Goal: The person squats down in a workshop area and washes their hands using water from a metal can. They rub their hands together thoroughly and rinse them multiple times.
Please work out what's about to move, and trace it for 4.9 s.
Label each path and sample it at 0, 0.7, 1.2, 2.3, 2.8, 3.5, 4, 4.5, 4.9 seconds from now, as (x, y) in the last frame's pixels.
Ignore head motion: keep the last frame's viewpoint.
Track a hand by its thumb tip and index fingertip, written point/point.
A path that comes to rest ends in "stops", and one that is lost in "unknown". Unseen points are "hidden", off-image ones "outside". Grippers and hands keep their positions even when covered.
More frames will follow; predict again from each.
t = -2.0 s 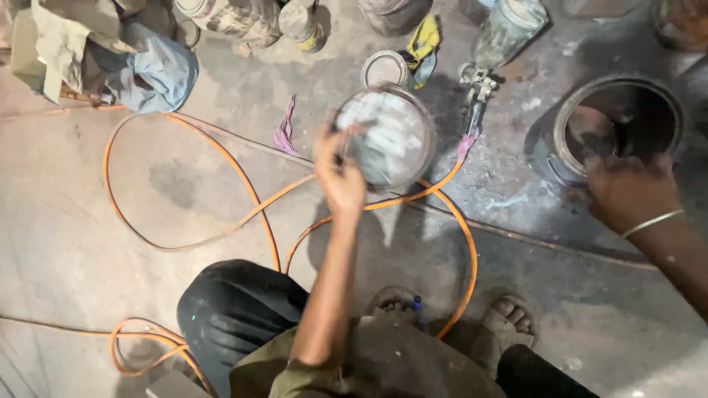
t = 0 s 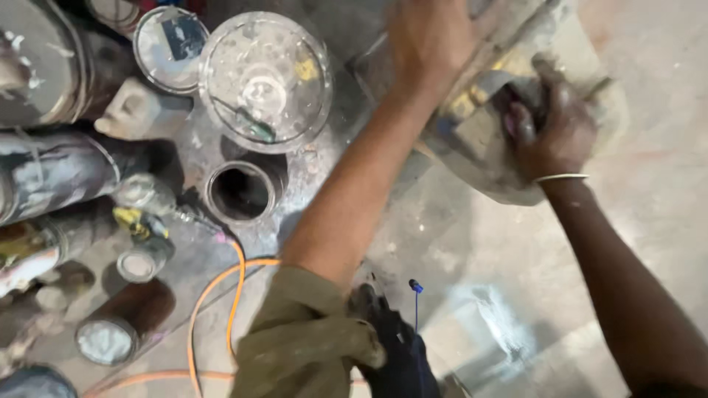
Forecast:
large paint-stained plastic jerry can: (503, 105) (446, 130) (387, 337) (272, 369) (271, 369) (279, 359) (286, 337) (354, 328) (419, 152)
right hand: (513, 101)/(539, 64) (477, 171)/(509, 133) (464, 316)/(468, 293) (296, 246)/(311, 243) (285, 242)/(304, 240) (296, 232)/(313, 229) (285, 276)/(291, 264) (406, 333)/(414, 291) (466, 157)/(483, 115)

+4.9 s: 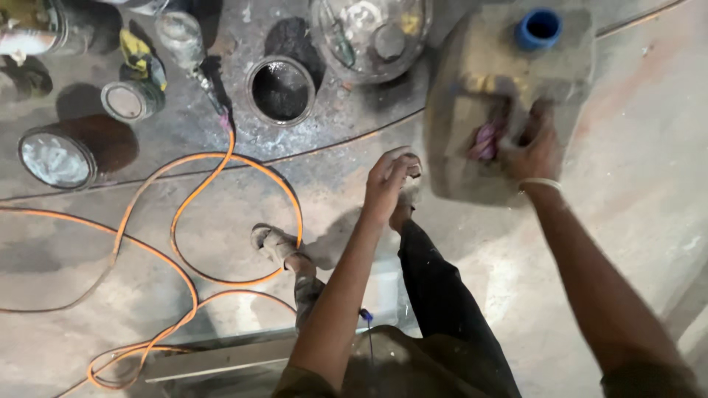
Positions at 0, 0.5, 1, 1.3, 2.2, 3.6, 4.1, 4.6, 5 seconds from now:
open metal can: (281, 90) (281, 90) (281, 90) (281, 90) (281, 90) (319, 122) (309, 122) (262, 120) (214, 148)
large paint-stained plastic jerry can: (511, 105) (603, 44) (620, 10) (620, 10) (481, 44) (257, 254) stops
small round grey cap: (388, 42) (388, 42) (413, 25) outside hidden hidden hidden hidden hidden
left hand: (400, 165)/(405, 155) (403, 153)/(407, 148) (391, 155)/(396, 148) (393, 163)/(397, 158) (295, 157)/(295, 146) (301, 130)/(298, 116) (287, 124)/(286, 113) (243, 91)/(248, 79) (240, 85)/(288, 80)
right hand: (504, 137)/(538, 109) (607, 69)/(626, 43) (431, 34)/(424, 4) outside (463, 89)/(471, 79) (307, 83)/(302, 79) (311, 76)/(306, 78) (275, 88)/(281, 104) (271, 45)/(271, 54)

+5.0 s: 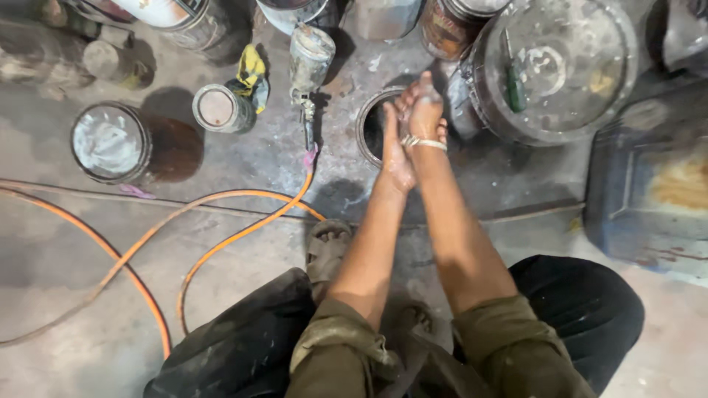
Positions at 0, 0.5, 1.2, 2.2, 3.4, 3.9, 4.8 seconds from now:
left hand: (386, 102)/(437, 112) (437, 108)/(443, 106) (438, 100)/(449, 100) (450, 73)/(493, 85) (456, 66)/(470, 69) (442, 79)/(471, 79) (475, 55)/(473, 65)
right hand: (423, 83)/(418, 91) (423, 127)/(424, 109) (431, 129)/(421, 101) (455, 91)/(441, 87) (448, 80)/(449, 75) (432, 112)/(431, 72) (458, 98)/(457, 81)

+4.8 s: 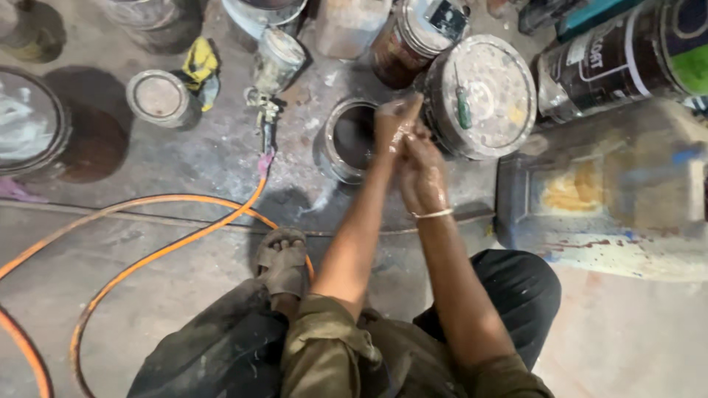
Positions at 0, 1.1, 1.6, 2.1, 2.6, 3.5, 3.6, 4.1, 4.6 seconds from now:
left hand: (421, 102)/(418, 109) (465, 102)/(437, 72) (449, 111)/(427, 89) (376, 121)/(377, 125) (340, 114)/(364, 128) (387, 129)/(384, 132) (377, 124)/(381, 133) (379, 129)/(391, 138) (384, 142)/(385, 135)
right hand: (415, 136)/(410, 121) (469, 106)/(435, 78) (452, 105)/(423, 86) (381, 152)/(369, 123) (332, 115)/(334, 113) (377, 128)/(375, 130) (369, 142)/(373, 136) (358, 168)/(365, 136) (401, 152)/(384, 127)

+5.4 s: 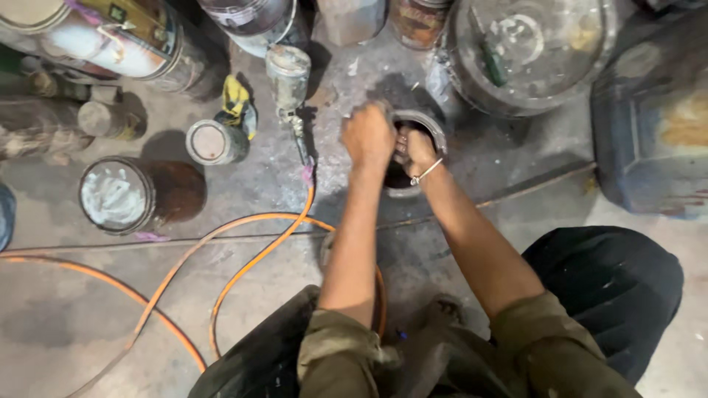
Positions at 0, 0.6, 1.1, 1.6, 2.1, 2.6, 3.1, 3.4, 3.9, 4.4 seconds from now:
open metal can: (405, 149) (384, 127) stops
left hand: (384, 113)/(383, 111) (377, 93)/(401, 96) (392, 88)/(415, 90) (415, 94)/(409, 81) (394, 102)/(391, 101) (424, 117)/(405, 93) (378, 100)/(403, 102) (442, 117)/(401, 84) (417, 115)/(412, 88) (420, 89)/(412, 82)
right hand: (393, 125)/(387, 124) (409, 112)/(408, 120) (383, 87)/(377, 99) (420, 70)/(392, 75) (373, 106)/(370, 103) (398, 67)/(376, 82) (385, 109)/(386, 115) (394, 73)/(397, 93) (389, 135)/(388, 90) (406, 137)/(395, 102)

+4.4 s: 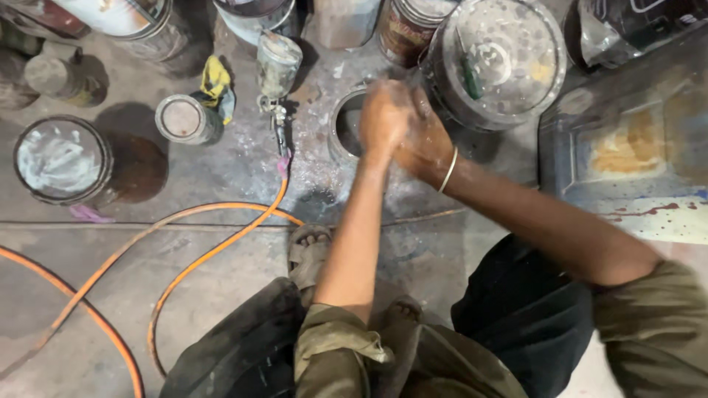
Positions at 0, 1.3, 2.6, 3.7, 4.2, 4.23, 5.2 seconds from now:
open metal can: (357, 127) (357, 127) (357, 127) (357, 127) (357, 127) (357, 127) (372, 133)
left hand: (404, 94)/(396, 88) (427, 116)/(419, 129) (391, 120)/(398, 94) (438, 104)/(413, 60) (440, 142)/(420, 89) (439, 144)/(420, 90) (360, 91)/(356, 84)
right hand: (390, 134)/(384, 101) (400, 169)/(398, 161) (412, 101)/(393, 80) (430, 81)/(408, 47) (416, 76)/(400, 84) (413, 81)/(400, 87) (366, 116)/(355, 111)

